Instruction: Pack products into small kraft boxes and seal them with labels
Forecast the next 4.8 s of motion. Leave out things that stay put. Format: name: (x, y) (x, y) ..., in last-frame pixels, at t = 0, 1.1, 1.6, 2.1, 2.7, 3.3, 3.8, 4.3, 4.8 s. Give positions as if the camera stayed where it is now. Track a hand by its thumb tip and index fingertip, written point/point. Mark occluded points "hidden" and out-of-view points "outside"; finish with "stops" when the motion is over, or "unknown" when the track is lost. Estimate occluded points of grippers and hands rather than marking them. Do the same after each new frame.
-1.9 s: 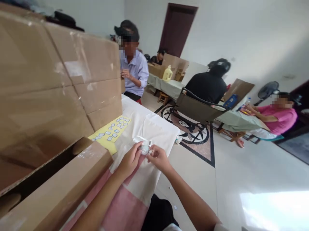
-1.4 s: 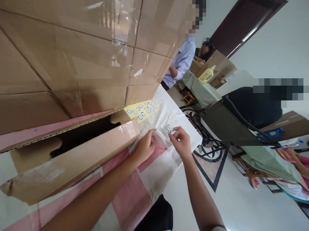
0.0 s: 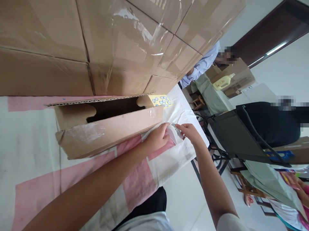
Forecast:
right hand: (175, 124)/(182, 133) (177, 128)/(184, 135) (180, 132)/(187, 140) (187, 137)/(188, 146) (187, 138)/(189, 148) (184, 139)/(188, 149) (184, 139)/(187, 149) stops

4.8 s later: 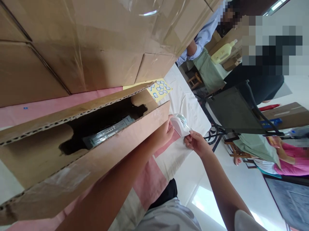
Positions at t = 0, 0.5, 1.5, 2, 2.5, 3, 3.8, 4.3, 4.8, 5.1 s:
small kraft cardboard box: (92, 149) (92, 149) (92, 149) (92, 149) (92, 149) (113, 138) (105, 146) (107, 145) (104, 145) (103, 143)
strip of clear tape: (189, 130) (189, 129) (191, 129) (189, 130) (192, 136) (164, 91) (115, 95) (114, 94) (114, 95) (115, 91)
left hand: (172, 127)/(175, 118) (172, 126)/(174, 117) (172, 126)/(174, 117) (171, 128)/(175, 119) (173, 163)/(183, 138) (97, 154)/(107, 126) (120, 153)/(125, 128) (119, 154)/(124, 129) (114, 154)/(121, 127) (121, 155)/(115, 120)
right hand: (189, 131)/(191, 140) (191, 130)/(191, 138) (190, 132)/(189, 137) (189, 134)/(189, 138) (190, 140)/(186, 146) (163, 142)/(161, 91) (93, 116)/(101, 80) (96, 105)/(103, 81) (101, 108)/(101, 81) (94, 106)/(100, 78)

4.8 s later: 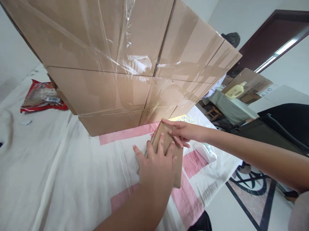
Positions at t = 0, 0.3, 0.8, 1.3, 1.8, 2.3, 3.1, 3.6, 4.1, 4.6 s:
small kraft cardboard box: (164, 153) (165, 151) (165, 152) (168, 153) (168, 151) (168, 152) (175, 155) (169, 154) (169, 153) (168, 156)
strip of clear tape: (167, 127) (168, 126) (166, 125) (168, 127) (172, 130) (176, 133) (182, 139) stops
left hand: (172, 157)/(173, 144) (176, 157)/(171, 139) (177, 157)/(171, 141) (176, 156)/(171, 140) (173, 157)/(171, 140) (173, 158)/(171, 141) (168, 160)/(175, 145) (161, 159)/(169, 144) (161, 158)/(168, 144) (160, 159)/(166, 145)
right hand: (168, 133)/(162, 121) (168, 132)/(163, 120) (169, 134)/(165, 118) (170, 134)/(164, 119) (180, 138)/(169, 121) (181, 147)/(172, 136) (201, 123)/(197, 121) (189, 122)/(185, 118) (185, 126)/(179, 123) (184, 126)/(181, 128)

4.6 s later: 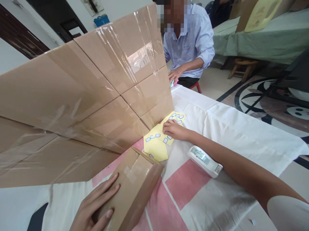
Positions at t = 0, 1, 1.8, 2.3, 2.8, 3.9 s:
small kraft cardboard box: (133, 191) (121, 201) (123, 204) (129, 208) (130, 208) (130, 215)
blue-bordered white label: (166, 133) (150, 161) (145, 174) (149, 181) (145, 194) (147, 195)
left hand: (111, 207)/(118, 186) outside/(91, 219) outside/(91, 227) outside outside outside
right hand: (166, 132)/(164, 135) (153, 156)/(149, 167) (150, 168)/(146, 178) (151, 179)/(150, 188) (147, 199)/(130, 167) (148, 201)/(130, 176)

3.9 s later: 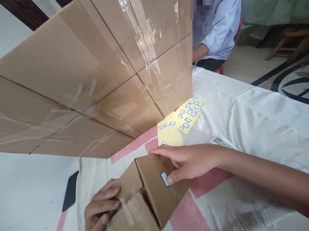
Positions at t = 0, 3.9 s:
small kraft cardboard box: (147, 194) (150, 223)
left hand: (105, 216)/(114, 205) outside/(128, 218)
right hand: (168, 186)/(147, 159) (174, 167)/(169, 171)

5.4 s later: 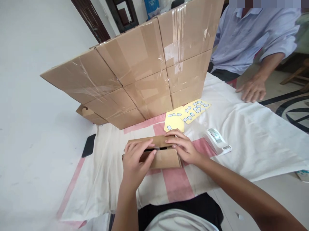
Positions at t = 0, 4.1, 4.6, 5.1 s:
right hand: (173, 145)/(165, 144) (175, 152)/(167, 147) (174, 152)/(168, 147) (175, 149)/(168, 145)

